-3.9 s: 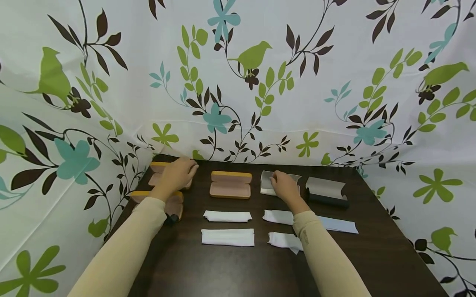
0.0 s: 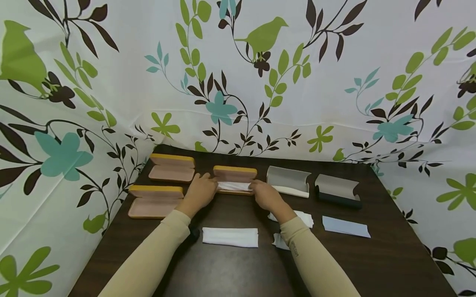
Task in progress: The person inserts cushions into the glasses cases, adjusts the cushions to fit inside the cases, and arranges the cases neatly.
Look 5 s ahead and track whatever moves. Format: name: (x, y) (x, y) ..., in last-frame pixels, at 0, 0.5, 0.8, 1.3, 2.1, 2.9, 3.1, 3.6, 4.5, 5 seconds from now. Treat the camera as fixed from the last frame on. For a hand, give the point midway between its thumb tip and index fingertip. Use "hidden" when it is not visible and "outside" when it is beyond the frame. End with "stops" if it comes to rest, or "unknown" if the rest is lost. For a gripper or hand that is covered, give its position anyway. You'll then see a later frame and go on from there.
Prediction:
left hand: (214, 191) (213, 193) (216, 194) (220, 172) (218, 192) (214, 186) (215, 184) (221, 175) (259, 189) (266, 201)
right hand: (250, 192) (248, 193) (250, 194) (247, 172) (245, 190) (252, 188) (257, 185) (272, 181) (303, 199) (310, 212)

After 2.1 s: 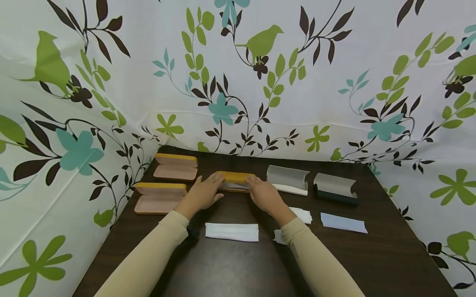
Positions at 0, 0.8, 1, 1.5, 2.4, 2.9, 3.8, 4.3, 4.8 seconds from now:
left hand: (221, 189) (217, 183) (217, 181) (223, 173) (259, 186) (266, 198) (275, 213) (271, 208) (273, 203)
right hand: (246, 187) (253, 185) (257, 183) (272, 178) (302, 196) (309, 209) (305, 215) (305, 212) (302, 207)

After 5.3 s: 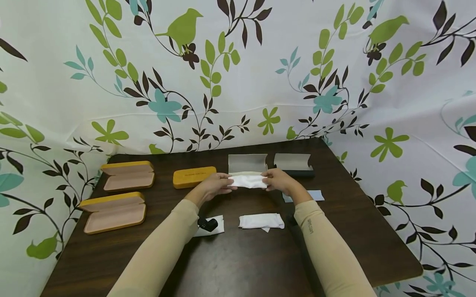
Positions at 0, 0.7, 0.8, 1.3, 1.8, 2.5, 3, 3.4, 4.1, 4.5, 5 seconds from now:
folded white cloth cushion: (248, 181) (247, 166) (247, 166) (248, 168) (247, 169) (247, 169) (246, 168) hidden hidden hidden hidden
left hand: (232, 181) (231, 165) (231, 164) (229, 162) (234, 167) (233, 168) (232, 161) (235, 173) (235, 182) (241, 187) (241, 216)
right hand: (261, 180) (261, 163) (261, 162) (263, 162) (255, 166) (260, 163) (256, 162) (259, 180) (260, 181) (267, 183) (271, 213)

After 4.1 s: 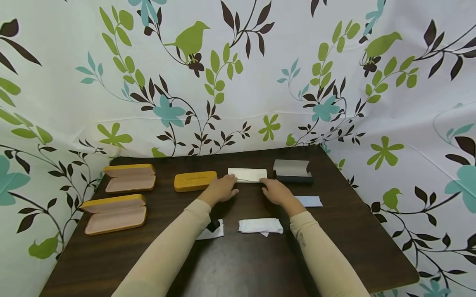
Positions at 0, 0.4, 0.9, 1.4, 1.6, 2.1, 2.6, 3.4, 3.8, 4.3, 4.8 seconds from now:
folded white cloth cushion: (260, 225) (260, 225) (260, 225) (260, 227) (258, 227) (253, 216) (251, 209) (247, 197) (249, 197) (259, 191) (268, 181)
left hand: (235, 186) (241, 191) (241, 219) (242, 230) (240, 229) (235, 217) (238, 209) (233, 197) (235, 196) (246, 190) (254, 180)
right hand: (260, 185) (267, 188) (271, 217) (273, 229) (273, 228) (264, 219) (261, 210) (256, 197) (260, 196) (270, 190) (279, 181)

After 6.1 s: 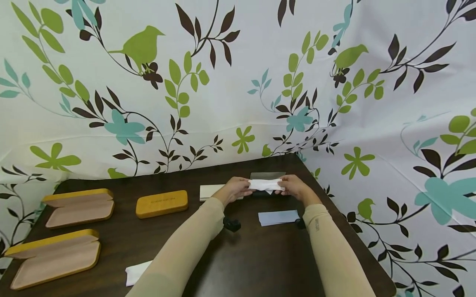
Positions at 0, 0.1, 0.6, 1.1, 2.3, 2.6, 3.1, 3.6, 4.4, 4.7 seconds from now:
black glasses case: (267, 183) (267, 183) (267, 183) (267, 183) (267, 184) (268, 189) stops
left hand: (249, 184) (249, 184) (250, 181) (254, 194) (256, 181) (259, 201) (255, 215) (224, 218) (162, 226) (151, 228)
right hand: (276, 184) (277, 183) (281, 181) (280, 191) (273, 177) (278, 195) (280, 202) (254, 205) (199, 216) (191, 214)

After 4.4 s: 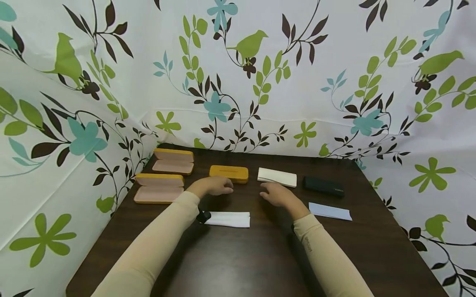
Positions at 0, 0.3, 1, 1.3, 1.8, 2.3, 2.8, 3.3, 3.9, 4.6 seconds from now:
wide white cloth cushion: (227, 219) (227, 219) (227, 219) (220, 219) (220, 220) (220, 218) (221, 217) (222, 214) (221, 211) (217, 208)
left hand: (230, 191) (222, 190) (207, 212) (206, 216) (204, 218) (204, 216) (204, 218) (204, 214) (205, 211) (202, 208)
right hand: (259, 191) (253, 188) (242, 211) (239, 218) (240, 222) (240, 219) (242, 221) (243, 219) (242, 216) (239, 213)

